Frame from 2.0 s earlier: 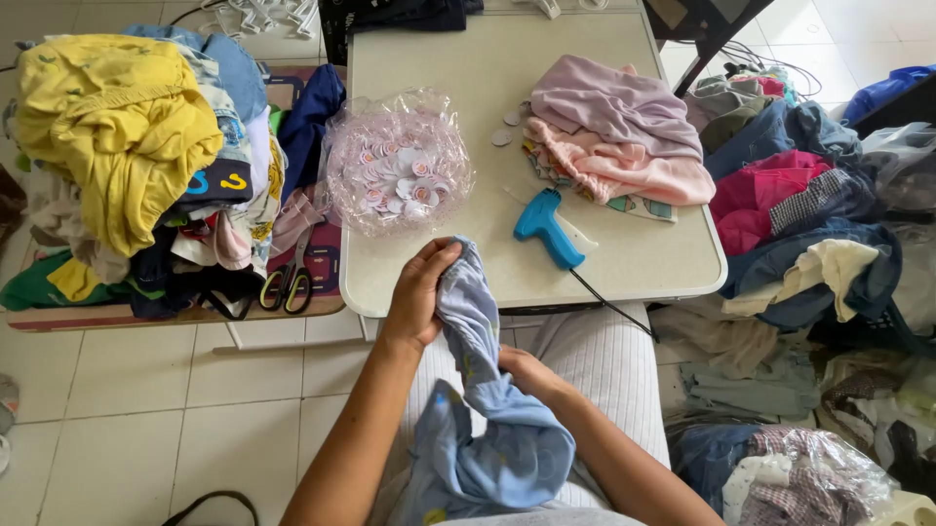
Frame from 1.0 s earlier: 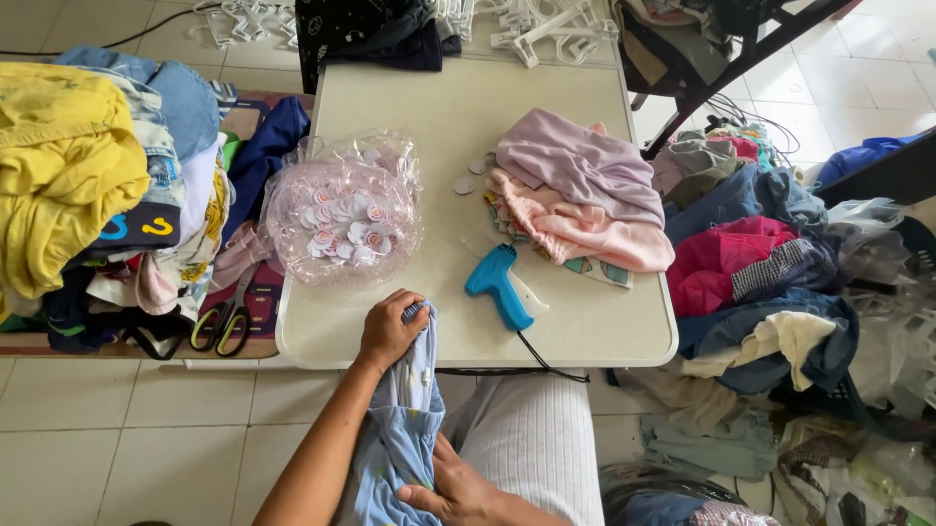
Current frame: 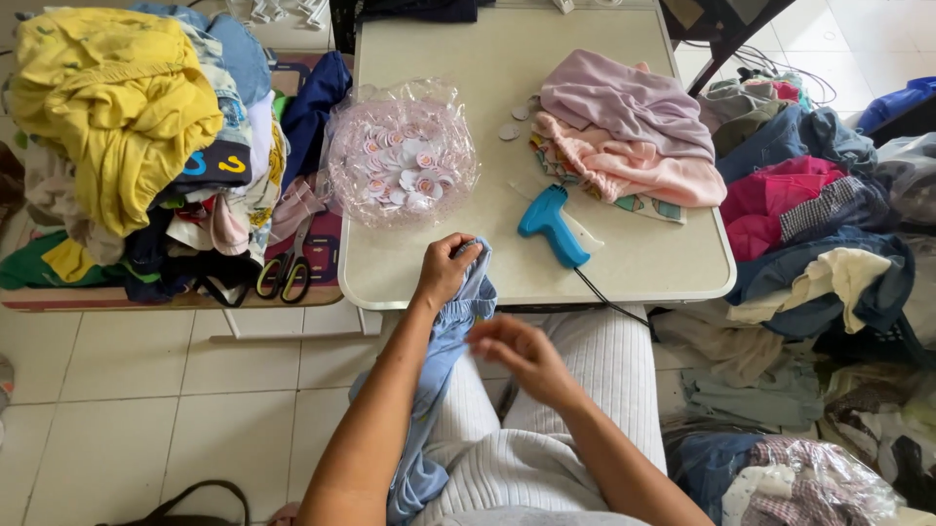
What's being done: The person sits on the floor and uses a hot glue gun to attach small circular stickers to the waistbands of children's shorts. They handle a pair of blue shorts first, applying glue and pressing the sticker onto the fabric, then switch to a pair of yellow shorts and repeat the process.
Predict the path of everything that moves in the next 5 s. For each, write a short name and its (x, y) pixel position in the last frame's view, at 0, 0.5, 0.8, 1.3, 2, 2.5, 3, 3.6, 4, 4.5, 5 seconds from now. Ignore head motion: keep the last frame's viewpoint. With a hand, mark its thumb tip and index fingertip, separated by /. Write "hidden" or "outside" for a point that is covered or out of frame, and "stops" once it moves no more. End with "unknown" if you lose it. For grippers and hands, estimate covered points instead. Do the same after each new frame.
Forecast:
light blue patterned children's pants: (436, 365) (432, 360) (436, 351) (433, 349) (436, 355) (433, 363) (434, 363) (441, 345) (440, 348) (432, 355) (430, 348)
left hand: (481, 250)/(481, 247) (492, 280)/(497, 276) (470, 280)/(465, 273) (440, 271)/(438, 266) (464, 280)/(467, 273) (466, 284)/(469, 271) (463, 283)/(467, 270) (416, 199)/(412, 193) (401, 191)/(402, 190) stops
right hand: (480, 345)/(468, 333) (503, 289)/(492, 273) (512, 280)/(513, 268) (492, 280)/(486, 276) (487, 296)/(483, 279) (500, 290)/(492, 280) stops

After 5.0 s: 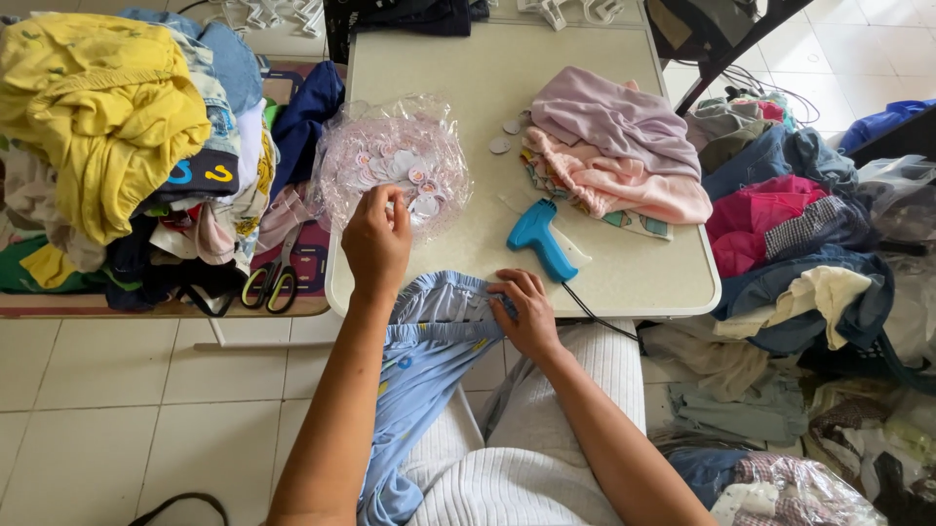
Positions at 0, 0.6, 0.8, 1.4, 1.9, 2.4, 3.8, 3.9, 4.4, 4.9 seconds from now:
light blue patterned children's pants: (421, 362) (398, 373) stops
small round pink and white tag: (390, 206) (472, 284) (465, 276) (464, 278) (473, 283) (481, 292) (487, 291) (486, 292) (482, 295) (490, 301)
left hand: (398, 203)/(399, 196) (471, 288)/(469, 278) (460, 279)/(457, 267) (460, 281)/(454, 267) (473, 289)/(474, 282) (482, 297)/(482, 295) (358, 265)/(358, 254) (357, 269)/(354, 258) (356, 270)/(353, 271) (392, 266)/(388, 271)
right hand: (491, 301)/(489, 291) (474, 286)/(473, 284) (486, 284)/(481, 294) (492, 281)/(481, 279) (485, 292)/(479, 291) (493, 287)/(485, 298) (496, 287)/(488, 294) (495, 288)/(488, 296) (493, 290)/(486, 298) (495, 298)/(490, 293)

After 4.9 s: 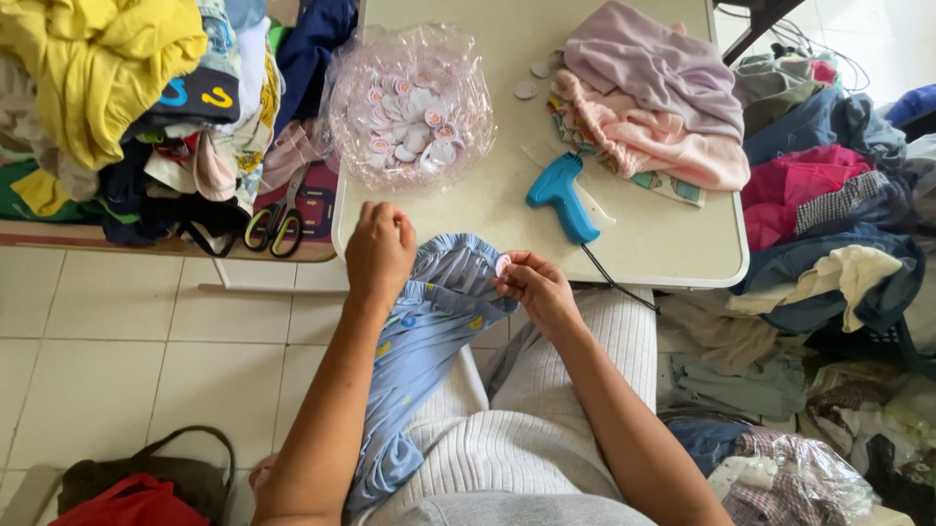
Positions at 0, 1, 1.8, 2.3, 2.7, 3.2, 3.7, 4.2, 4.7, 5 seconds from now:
light blue patterned children's pants: (414, 336) (414, 336) (414, 336) (435, 325) (442, 285) (420, 321) (421, 320) (416, 323) (421, 320) (416, 330)
small round pink and white tag: (505, 266) (552, 233) hidden hidden hidden hidden (499, 259) (512, 250) (503, 251) (501, 251)
left hand: (404, 222)/(400, 227) (547, 237)/(546, 238) (598, 235)/(604, 228) (448, 264)/(457, 245) (481, 202)/(492, 179) (447, 250)/(451, 221) (444, 250)/(448, 219) (437, 245)/(440, 217) (435, 242)/(440, 210) (457, 243)/(469, 234)
right hand: (510, 263)/(505, 257) (561, 226)/(555, 233) (663, 229)/(658, 227) (536, 241)/(534, 233) (497, 254)/(509, 252) (531, 245)/(552, 215) (495, 266)/(496, 247) (509, 248)/(513, 235) (501, 257)/(507, 235) (502, 257)/(507, 236)

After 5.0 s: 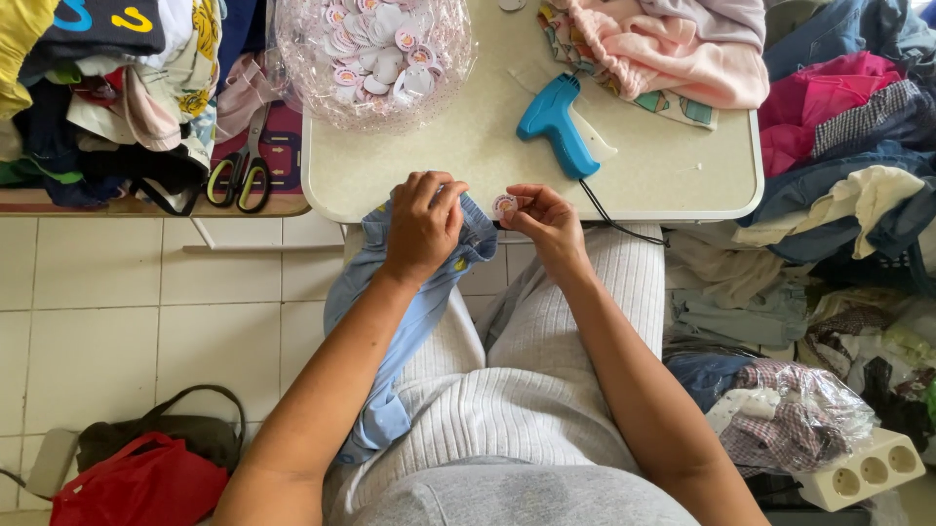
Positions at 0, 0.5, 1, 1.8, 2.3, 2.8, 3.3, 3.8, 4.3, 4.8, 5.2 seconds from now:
blue tagging gun: (556, 121) (556, 121) (556, 121) (556, 121) (556, 121) (569, 138) (558, 220) (537, 234) (539, 231) stops
small round pink and white tag: (505, 206) (501, 207) (509, 214) (525, 222) (480, 169) (480, 169) (479, 172) (484, 178) (484, 181) (482, 194) (479, 191)
left hand: (454, 198)/(467, 187) (450, 193)/(447, 189) (470, 197)/(475, 184) (474, 223)/(497, 200) (476, 172)/(477, 177) (475, 177)/(480, 181) (468, 175)/(476, 180) (473, 181)/(480, 182) (475, 184)/(481, 184) (490, 197)/(493, 192) (487, 200)/(490, 182)
right hand: (505, 213)/(510, 189) (505, 205)/(505, 200) (516, 208)/(513, 206) (531, 212)/(528, 213) (528, 176)/(545, 153) (567, 179)/(601, 142) (535, 243)/(521, 214) (495, 238)/(516, 250) (498, 239)/(506, 240) (498, 236)/(495, 219) (500, 233)/(496, 214)

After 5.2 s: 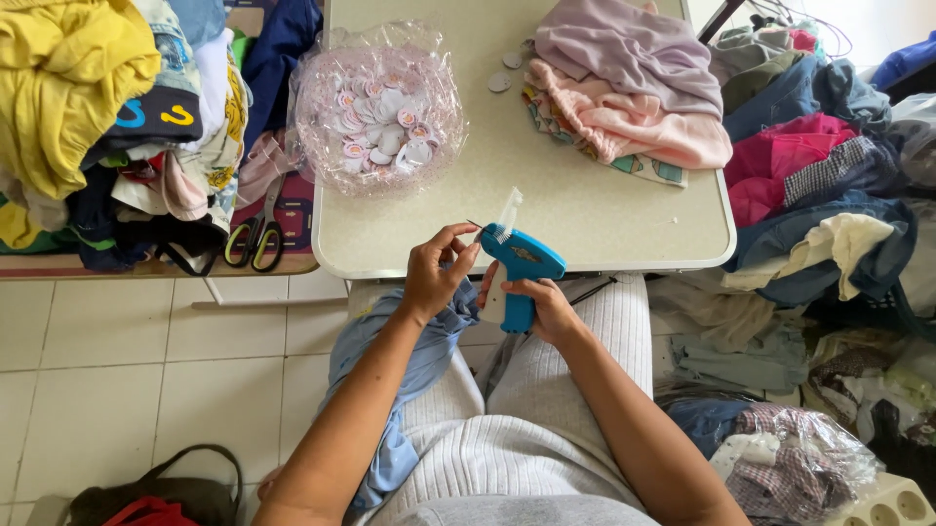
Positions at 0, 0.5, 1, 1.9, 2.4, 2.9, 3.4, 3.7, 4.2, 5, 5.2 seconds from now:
light blue patterned children's pants: (409, 362) (409, 362) (409, 362) (409, 362) (409, 362) (416, 355) (426, 336) (427, 325) (422, 334) stops
blue tagging gun: (521, 267) (517, 276) (520, 279) (519, 278) (542, 259) (543, 261) (551, 242) (539, 201) (531, 215) (518, 241) (512, 247)
small round pink and white tag: (468, 240) (473, 247) (479, 252) (476, 248) (507, 219) (503, 222) (518, 202) (505, 176) (498, 190) (480, 212) (467, 222)
left hand: (476, 247)/(478, 231) (473, 237)/(477, 240) (479, 240)/(482, 243) (476, 242)/(480, 241) (516, 278)/(519, 250) (487, 272)/(496, 236) (473, 237)/(479, 206) (477, 238)/(468, 238) (458, 242)/(451, 245) (458, 235)/(449, 232) (448, 222)/(441, 222)
right hand: (489, 276)/(485, 260) (486, 294)/(486, 266) (486, 296)/(493, 261) (490, 297)/(487, 268) (516, 289)/(519, 273) (496, 291)/(506, 263) (510, 259)/(523, 240) (504, 225)/(512, 209) (497, 235)/(505, 222) (484, 269)/(489, 249) (487, 275)/(484, 252)

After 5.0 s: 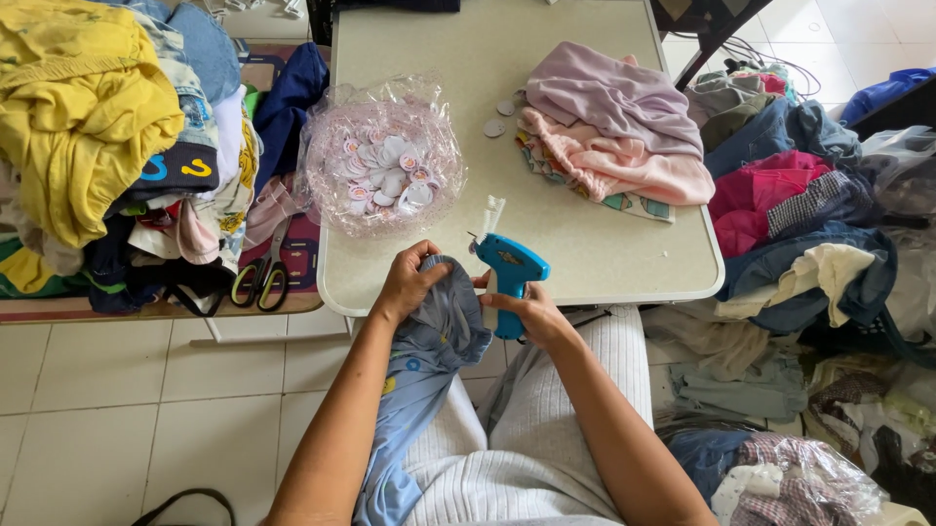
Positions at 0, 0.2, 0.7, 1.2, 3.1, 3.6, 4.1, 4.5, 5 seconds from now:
light blue patterned children's pants: (421, 362) (418, 359) (418, 360) (420, 357) (430, 383) (431, 382) (426, 379) (434, 365) (428, 371)
blue tagging gun: (510, 273) (505, 279) (511, 273) (534, 256) (512, 258) (512, 258) (512, 258) (505, 242) (512, 244)
small round pink and white tag: (474, 247) (461, 256) (471, 245) (507, 228) (524, 218) (524, 218) (524, 218) (523, 208) (531, 211)
left hand: (454, 268)/(444, 266) (444, 257)/(437, 257) (440, 256)/(432, 255) (441, 257)/(430, 257) (463, 273)/(458, 266) (463, 269)/(458, 262) (459, 266)/(456, 259) (458, 257)/(455, 251) (454, 261)/(453, 255)
right hand: (479, 301)/(483, 281) (482, 306)/(479, 285) (496, 302)/(485, 278) (507, 282)/(509, 259) unknown

